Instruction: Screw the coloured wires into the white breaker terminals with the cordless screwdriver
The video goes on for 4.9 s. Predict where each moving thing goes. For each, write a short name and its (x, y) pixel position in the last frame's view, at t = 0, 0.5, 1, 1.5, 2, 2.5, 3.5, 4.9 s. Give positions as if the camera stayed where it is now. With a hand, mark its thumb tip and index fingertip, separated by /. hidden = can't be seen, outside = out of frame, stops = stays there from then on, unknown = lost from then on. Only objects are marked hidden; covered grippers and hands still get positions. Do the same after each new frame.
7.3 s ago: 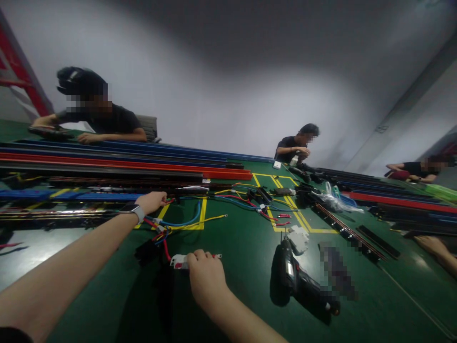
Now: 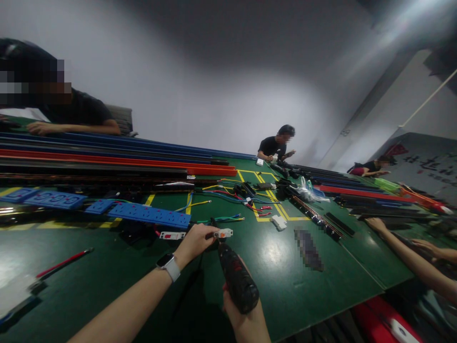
black cordless screwdriver: (238, 276) (234, 281) (235, 281) (235, 282) (235, 282) (234, 282) (234, 282) (229, 267)
right hand: (226, 290)/(235, 262) (225, 293)/(239, 260) (227, 292)/(240, 259) (228, 295)/(239, 260) (227, 294)/(239, 258) (227, 295)/(239, 259) (227, 296)/(238, 258) (223, 282)/(235, 249)

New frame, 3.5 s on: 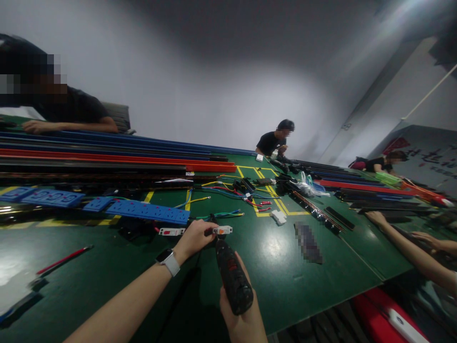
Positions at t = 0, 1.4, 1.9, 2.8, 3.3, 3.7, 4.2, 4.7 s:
black cordless screwdriver: (233, 276) (229, 262) stops
right hand: (226, 290)/(237, 253) (222, 276)/(234, 244) (221, 280)/(233, 244) stops

